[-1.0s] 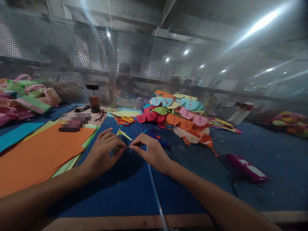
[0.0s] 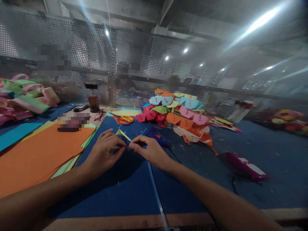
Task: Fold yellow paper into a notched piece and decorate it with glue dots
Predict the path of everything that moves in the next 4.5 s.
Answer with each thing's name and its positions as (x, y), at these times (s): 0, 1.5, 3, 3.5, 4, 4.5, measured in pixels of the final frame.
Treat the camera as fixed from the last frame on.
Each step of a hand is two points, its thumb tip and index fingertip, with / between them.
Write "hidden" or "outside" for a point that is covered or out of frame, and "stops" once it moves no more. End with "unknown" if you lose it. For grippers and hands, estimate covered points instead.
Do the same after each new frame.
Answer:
right hand: (130, 144)/(130, 148) (129, 149)/(129, 147) (129, 149)/(128, 148) (128, 148)/(129, 151) (127, 149)/(130, 154) (127, 151)/(129, 156)

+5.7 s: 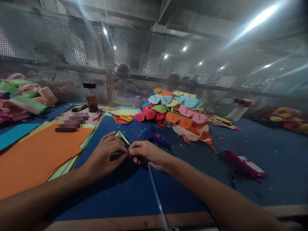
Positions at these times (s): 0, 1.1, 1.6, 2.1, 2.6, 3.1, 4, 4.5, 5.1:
left hand: (126, 152)/(127, 155) (124, 148)/(124, 152) (123, 149)/(123, 152) (123, 148)/(123, 151) stops

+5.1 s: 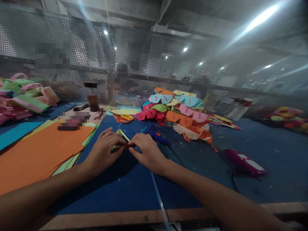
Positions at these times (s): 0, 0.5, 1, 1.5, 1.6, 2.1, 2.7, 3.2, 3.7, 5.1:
left hand: (123, 145)/(125, 147) (123, 145)/(125, 146) (123, 145)/(125, 147) (124, 144)/(126, 145) (123, 144)/(125, 146) (124, 145)/(125, 147) (123, 143)/(124, 145) (123, 143)/(124, 145) (123, 143)/(124, 146) (127, 156)/(132, 158)
right hand: (129, 148)/(128, 147) (130, 148)/(128, 147) (129, 148)/(129, 148) (129, 147)/(128, 146) (129, 147)/(128, 147) (128, 148)/(129, 149) (129, 145)/(132, 148) (129, 145)/(132, 148) (129, 145)/(132, 150) (133, 140)/(134, 140)

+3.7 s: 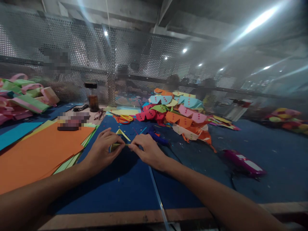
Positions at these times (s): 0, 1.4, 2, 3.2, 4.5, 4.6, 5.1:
yellow paper glasses with red dots: (122, 138) (122, 137) (114, 150) (113, 143) (120, 142) (120, 142) (118, 147)
left hand: (123, 144)/(124, 146) (127, 156)/(131, 159) (115, 131)/(120, 131) (107, 122)/(109, 124) (111, 128)/(111, 128) (111, 128)/(110, 127) (114, 131)/(112, 129)
right hand: (128, 146)/(132, 150) (133, 141)/(134, 140) (130, 142)/(130, 142) (123, 157)/(126, 146) (138, 141)/(135, 143) (137, 142)/(135, 144) (134, 135)/(134, 136)

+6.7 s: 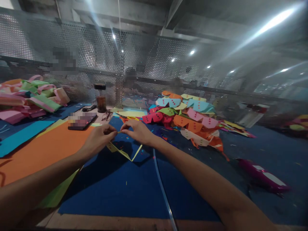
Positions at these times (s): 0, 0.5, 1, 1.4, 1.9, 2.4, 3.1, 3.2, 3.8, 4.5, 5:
yellow paper glasses with red dots: (121, 152) (118, 155) (117, 157) (116, 158) stops

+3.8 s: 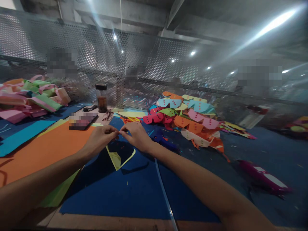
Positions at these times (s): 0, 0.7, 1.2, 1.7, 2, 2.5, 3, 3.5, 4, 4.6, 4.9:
yellow paper glasses with red dots: (115, 159) (116, 159) (116, 160) (117, 159) (118, 160) (118, 159) (118, 159) (118, 158) (117, 155) (119, 152) (118, 157)
right hand: (119, 133)/(121, 133) (118, 132)/(121, 132) (119, 132)/(121, 132) (120, 131)/(121, 131) (120, 131)/(121, 132) (121, 132)/(121, 133) (120, 131)/(121, 133) (119, 130)/(121, 133) (134, 121)/(132, 121) (137, 141)/(133, 142) (137, 146)/(134, 143)

